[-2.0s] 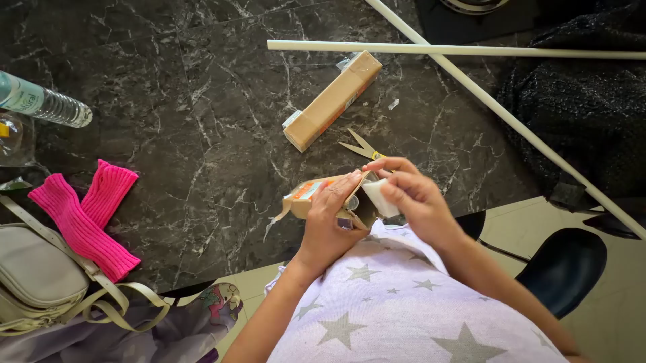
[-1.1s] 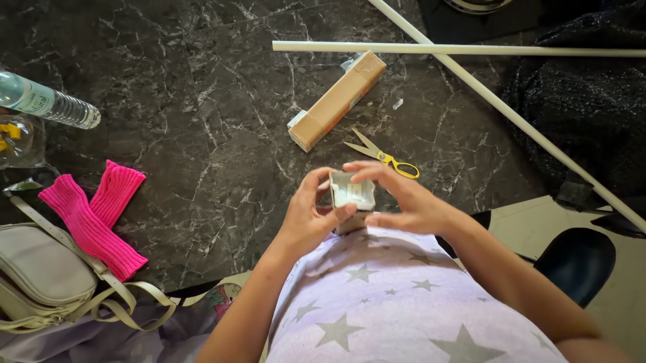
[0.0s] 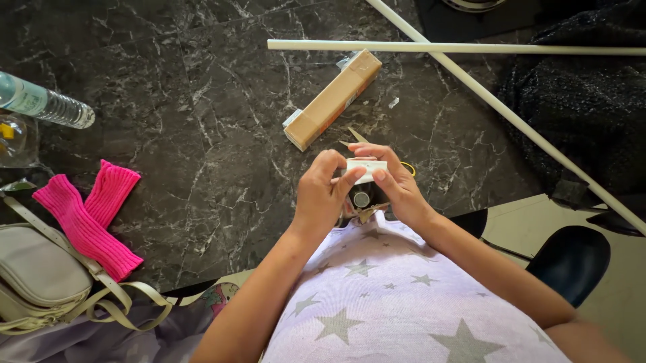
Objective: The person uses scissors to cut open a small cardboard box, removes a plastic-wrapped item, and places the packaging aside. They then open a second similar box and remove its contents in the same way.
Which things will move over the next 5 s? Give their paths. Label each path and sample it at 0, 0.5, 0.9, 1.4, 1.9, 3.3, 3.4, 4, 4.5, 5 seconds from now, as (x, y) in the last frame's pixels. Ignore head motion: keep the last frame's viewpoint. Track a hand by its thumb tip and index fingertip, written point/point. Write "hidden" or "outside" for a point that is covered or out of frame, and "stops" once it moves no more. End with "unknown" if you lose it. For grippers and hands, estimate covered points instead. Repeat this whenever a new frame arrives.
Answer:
long brown cardboard box: (364, 205) (354, 197) (414, 209) (402, 203) (357, 211) (341, 207) (343, 210) (346, 214) (285, 199) (295, 230)
white square plastic piece: (365, 169) (342, 171) (337, 170) (341, 164) (356, 172) (316, 177) (319, 177) (332, 179) (347, 220) (363, 235)
plastic-wrapped white tube: (361, 200) (349, 198) (345, 190) (342, 181) (347, 200) (305, 185) (306, 187) (319, 197) (335, 193) (369, 187)
left hand: (361, 169)/(344, 171) (326, 166)/(330, 172) (331, 162)/(354, 165) (328, 157)/(342, 168) (347, 164)/(343, 162) (308, 184)/(295, 187) (316, 184)/(305, 191) (320, 204)/(309, 204) (345, 199)/(340, 190) (374, 192)/(361, 195)
right hand: (381, 171)/(361, 155) (352, 222)/(340, 160) (344, 189)/(328, 157) (362, 200)/(331, 142) (363, 184)/(362, 168) (327, 176)/(315, 160) (326, 175)/(313, 160) (328, 189)/(314, 168) (350, 242)/(342, 218) (378, 226)/(378, 218)

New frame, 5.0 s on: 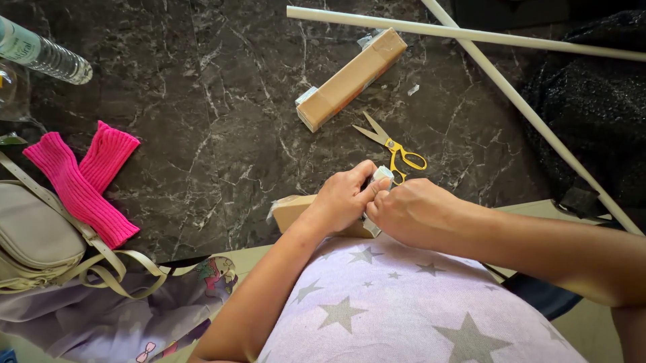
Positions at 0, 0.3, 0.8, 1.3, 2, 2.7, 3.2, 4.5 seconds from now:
long brown cardboard box: (303, 214) (304, 213) (305, 199) (321, 172) (316, 190) (321, 147) (325, 151) (324, 155)
yellow-handled scissors: (392, 145) (392, 145) (392, 145) (389, 149) (419, 132) (411, 154) (424, 135) (436, 110)
white square plastic piece: (371, 224) (375, 225) (371, 216) (315, 141) (327, 149) (320, 114) (324, 121) (335, 123)
plastic-wrapped white tube: (383, 176) (387, 181) (375, 175) (277, 123) (301, 122) (284, 119) (293, 136) (312, 141)
left hand: (388, 181)/(373, 183) (391, 185)/(376, 185) (380, 178)/(366, 177) (278, 127)/(291, 121) (303, 123)/(310, 133) (297, 125)/(291, 102) (325, 141)/(299, 99) (341, 159)/(325, 102)
right hand: (388, 216)/(388, 208) (395, 228)/(397, 222) (402, 216)/(383, 204) (398, 175)/(401, 151) (436, 180)/(422, 119) (414, 209)/(406, 148) (451, 185)/(420, 128) (481, 162)/(438, 111)

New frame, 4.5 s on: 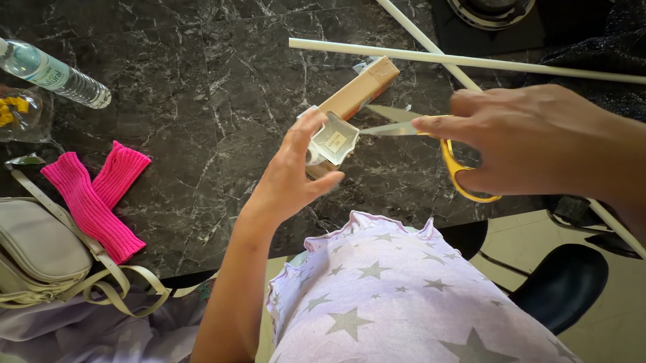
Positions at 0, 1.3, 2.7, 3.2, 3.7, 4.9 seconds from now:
long brown cardboard box: (323, 169) (341, 188) (368, 156) (366, 205) (355, 201) (355, 201)
yellow-handled scissors: (429, 127) (393, 166) (421, 181) (423, 182) (400, 170) (477, 131)
white square plastic piece: (334, 139) (325, 162) (356, 182) (363, 185) (358, 191) (361, 192)
left hand: (339, 174)/(324, 120) (327, 172)/(315, 175) (376, 190)/(347, 151) (386, 203)/(346, 156) (386, 207)/(326, 160) (388, 209)/(327, 164)
right hand: (473, 176)/(431, 127) (329, 210)/(333, 157) (427, 196)/(427, 192) (431, 189)/(431, 182) (423, 177)/(428, 173) (399, 189)/(399, 174)

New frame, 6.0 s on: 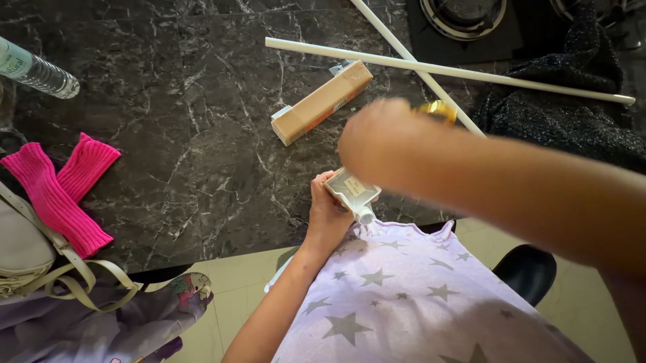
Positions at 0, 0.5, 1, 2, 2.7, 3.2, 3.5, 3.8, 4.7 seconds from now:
long brown cardboard box: (341, 202) (342, 201) (321, 182) (333, 174) (342, 179) (338, 180) (338, 183) (339, 185) (337, 172)
yellow-handled scissors: (434, 110) (372, 154) (356, 141) (370, 157) (372, 163) (373, 179) (375, 179) (366, 185) (360, 192)
white square plastic piece: (352, 188) (354, 188) (289, 159) (317, 160) (328, 166) (326, 164) (327, 169) (329, 173) (308, 192)
plastic-wrapped white tube: (365, 216) (357, 220) (267, 178) (326, 191) (340, 196) (338, 197) (340, 201) (339, 207) (319, 224)
left hand: (363, 204)/(336, 176) (357, 199)/(344, 174) (296, 198)/(304, 175) (337, 175)/(309, 152) (353, 178)/(315, 161) (350, 179)/(316, 160) (351, 181)/(319, 162) (349, 187)/(317, 164) (343, 201)/(325, 180)
right hand: (388, 181)/(379, 160) (408, 155)/(411, 155) (361, 144)/(372, 143) (397, 175)/(396, 169) (381, 171)/(389, 168) (370, 172)/(368, 183) (374, 173)/(375, 184) (367, 177)/(364, 191) (359, 192)/(368, 198)

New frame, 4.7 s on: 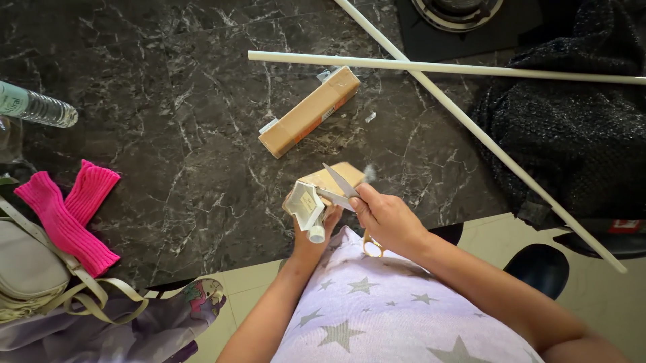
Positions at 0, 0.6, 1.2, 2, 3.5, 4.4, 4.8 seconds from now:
long brown cardboard box: (331, 182) (341, 181) (327, 191) (323, 203) (330, 168) (321, 178) (322, 179)
yellow-handled scissors: (352, 201) (350, 207) (354, 169) (399, 179) (380, 165) (385, 171) (377, 173)
white square plastic piece: (304, 203) (301, 210) (324, 178) (342, 149) (347, 145) (356, 140) (353, 143)
plastic-wrapped white tube: (316, 234) (311, 241) (340, 210) (339, 150) (339, 138) (344, 128) (342, 130)
left hand: (339, 209)/(319, 189) (342, 212)/(334, 193) (343, 191)/(312, 170) (333, 192)/(316, 170) (320, 201)/(319, 157) (316, 189)/(318, 151) (316, 189)/(319, 150)
right hand: (351, 201)/(361, 207) (347, 201)/(347, 215) (354, 186)/(359, 165) (366, 173)/(367, 175) (384, 175)/(365, 155) (381, 180)/(377, 164) (371, 179)/(369, 174)

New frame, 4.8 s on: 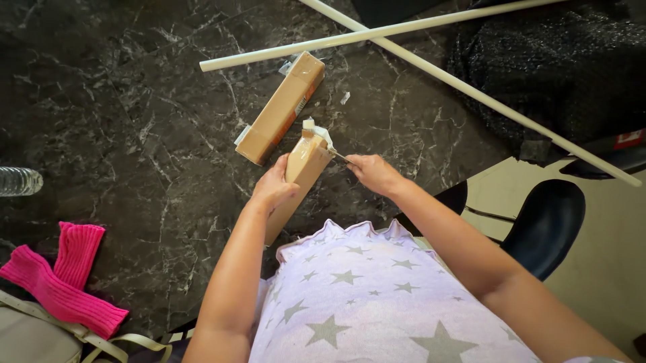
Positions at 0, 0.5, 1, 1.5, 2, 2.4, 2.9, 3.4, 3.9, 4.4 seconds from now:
long brown cardboard box: (301, 179) (302, 182) (302, 182) (299, 197) (302, 197) (308, 213) (320, 207) (317, 178) (313, 189) (306, 207)
yellow-handled scissors: (347, 160) (342, 156) (342, 150) (349, 137) (358, 146) stops
white square plastic piece: (322, 135) (317, 127) (319, 133) (317, 146) (326, 161) (321, 191) (334, 164) (333, 142) (319, 150) (307, 157)
plastic-wrapped white tube: (308, 125) (298, 122) (301, 124) (291, 132) (307, 146) (296, 180) (294, 193) (301, 160) (278, 171) (266, 201)
left hand: (297, 190)/(291, 151) (303, 189)/(287, 153) (301, 193)/(291, 156) (287, 216)/(292, 168) (290, 225)/(295, 178) (337, 223)/(313, 183) (337, 217)/(308, 186) (341, 185)/(313, 151) (299, 179)/(282, 152) (282, 192)/(277, 183)
right hand: (351, 166)/(349, 162) (339, 156)/(340, 167) (351, 151)/(355, 162) (359, 140)/(360, 142) (337, 173)/(341, 162) (321, 202)/(328, 206) (346, 137)/(332, 143) (337, 162)/(331, 119) (325, 141)/(320, 127) (309, 144)/(301, 129)

